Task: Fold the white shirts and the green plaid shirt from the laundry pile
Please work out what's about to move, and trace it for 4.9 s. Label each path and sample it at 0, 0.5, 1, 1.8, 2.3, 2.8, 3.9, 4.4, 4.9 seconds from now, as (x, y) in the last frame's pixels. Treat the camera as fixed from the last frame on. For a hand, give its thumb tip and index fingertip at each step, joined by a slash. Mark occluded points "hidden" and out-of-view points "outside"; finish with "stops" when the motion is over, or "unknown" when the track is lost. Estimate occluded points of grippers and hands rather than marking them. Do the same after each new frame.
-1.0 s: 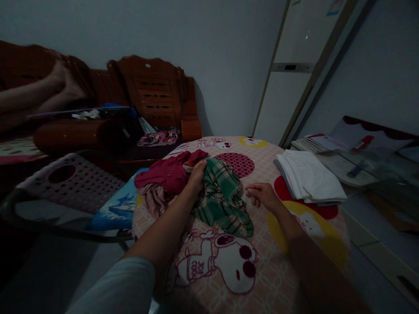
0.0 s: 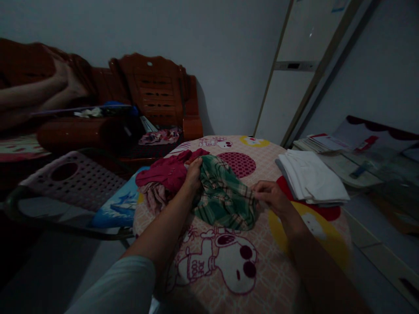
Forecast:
green plaid shirt: (224, 194) (221, 193) (229, 193) (235, 190) (241, 202) (244, 215) (242, 208) (239, 212) hidden
left hand: (204, 157)/(204, 162) (211, 158)/(211, 161) (225, 169)/(222, 171) (223, 167)/(225, 168) (272, 245)/(275, 247) (234, 186)/(237, 179) (226, 180)/(226, 177) (220, 190)/(223, 189) unknown
right hand: (253, 196)/(255, 195) (242, 193)/(236, 182) (275, 174)/(274, 177) (289, 171)/(289, 173) (260, 188)/(269, 171) (263, 191)/(261, 186) (269, 188)/(268, 189) (272, 197)/(271, 199) (263, 174)/(265, 159)

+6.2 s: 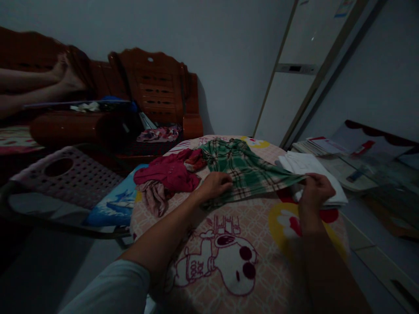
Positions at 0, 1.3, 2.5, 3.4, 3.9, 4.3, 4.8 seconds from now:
green plaid shirt: (242, 172) (240, 174) (240, 173) (239, 177) stops
right hand: (305, 179)/(305, 176) (234, 203)/(234, 201) (238, 196)/(237, 199) (245, 206)/(237, 207) (244, 208)/(239, 212) (243, 207)/(239, 210) (226, 218)/(224, 217)

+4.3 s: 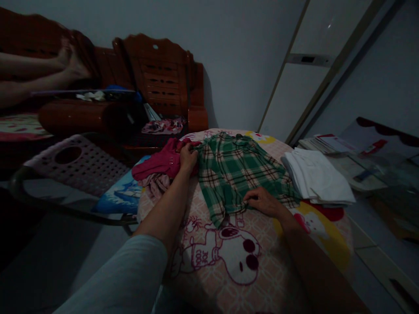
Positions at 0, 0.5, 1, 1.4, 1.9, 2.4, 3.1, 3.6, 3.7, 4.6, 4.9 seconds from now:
right hand: (247, 202)/(244, 205) (231, 212)/(228, 211) (254, 196)/(250, 196) (259, 189)/(255, 187) (228, 204)/(227, 208) (212, 208)/(206, 209) (205, 218)/(198, 221) (180, 229)/(175, 233) (181, 240)/(180, 243) (272, 207)/(269, 206) (274, 197)/(271, 197)

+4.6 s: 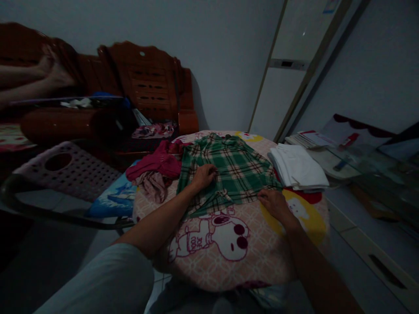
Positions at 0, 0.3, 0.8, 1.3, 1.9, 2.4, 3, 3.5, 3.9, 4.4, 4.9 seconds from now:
left hand: (213, 173)/(217, 171) (246, 204)/(247, 194) (241, 186)/(239, 189) (240, 185)/(237, 187) (242, 196)/(242, 197) (241, 191)/(239, 194) (242, 190)/(243, 191) (242, 196)/(243, 193) (245, 196)/(245, 197) (235, 184)/(236, 185) (235, 200)/(234, 200)
right hand: (260, 198)/(257, 198) (260, 188)/(258, 189) (266, 191)/(259, 186) (265, 194)/(259, 195) (259, 193)/(254, 194) (251, 193)/(248, 190) (263, 204)/(259, 208) (258, 208)/(254, 211) (256, 202)/(257, 208) (256, 195)/(254, 185) (265, 194)/(262, 192)

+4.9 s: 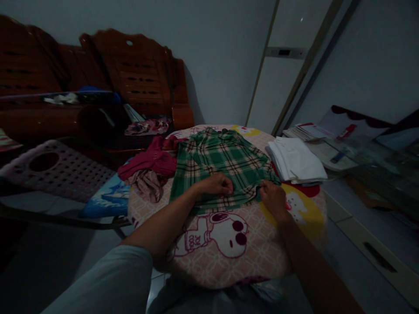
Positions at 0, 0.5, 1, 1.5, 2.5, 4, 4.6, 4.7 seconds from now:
green plaid shirt: (220, 164) (220, 166) (219, 168) (217, 171) (214, 170) (220, 166) stops
left hand: (233, 195)/(232, 195) (242, 205)/(246, 205) (236, 203)/(241, 203) (236, 204)/(242, 205) (238, 205)/(242, 206) (237, 193)/(242, 182) (238, 202)/(238, 204) (238, 201)/(238, 204)
right hand: (263, 188)/(260, 186) (269, 181)/(264, 180) (246, 152)/(240, 150) (232, 146)/(232, 147) (221, 145)/(220, 144) (267, 186)/(260, 182) (263, 193)/(258, 194) (264, 193)/(259, 195)

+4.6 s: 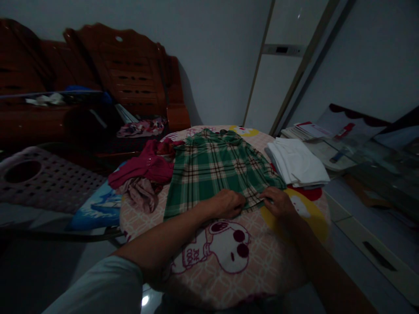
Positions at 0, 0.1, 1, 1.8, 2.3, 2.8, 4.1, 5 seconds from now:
green plaid shirt: (219, 169) (220, 169) (223, 173) (222, 173) (222, 176) (223, 174) stops
left hand: (239, 209)/(239, 211) (239, 208)/(239, 211) (216, 202)/(212, 203) (184, 220)/(186, 221) (175, 159)/(179, 156) (180, 163)/(181, 155) (182, 163)/(185, 160) (181, 156)/(181, 151)
right hand: (265, 198)/(259, 199) (266, 199)/(261, 200) (251, 206)/(244, 210) (218, 218)/(221, 222) (191, 214)/(194, 218) (186, 224)/(187, 223) (180, 223)/(182, 223) (170, 218)/(164, 216)

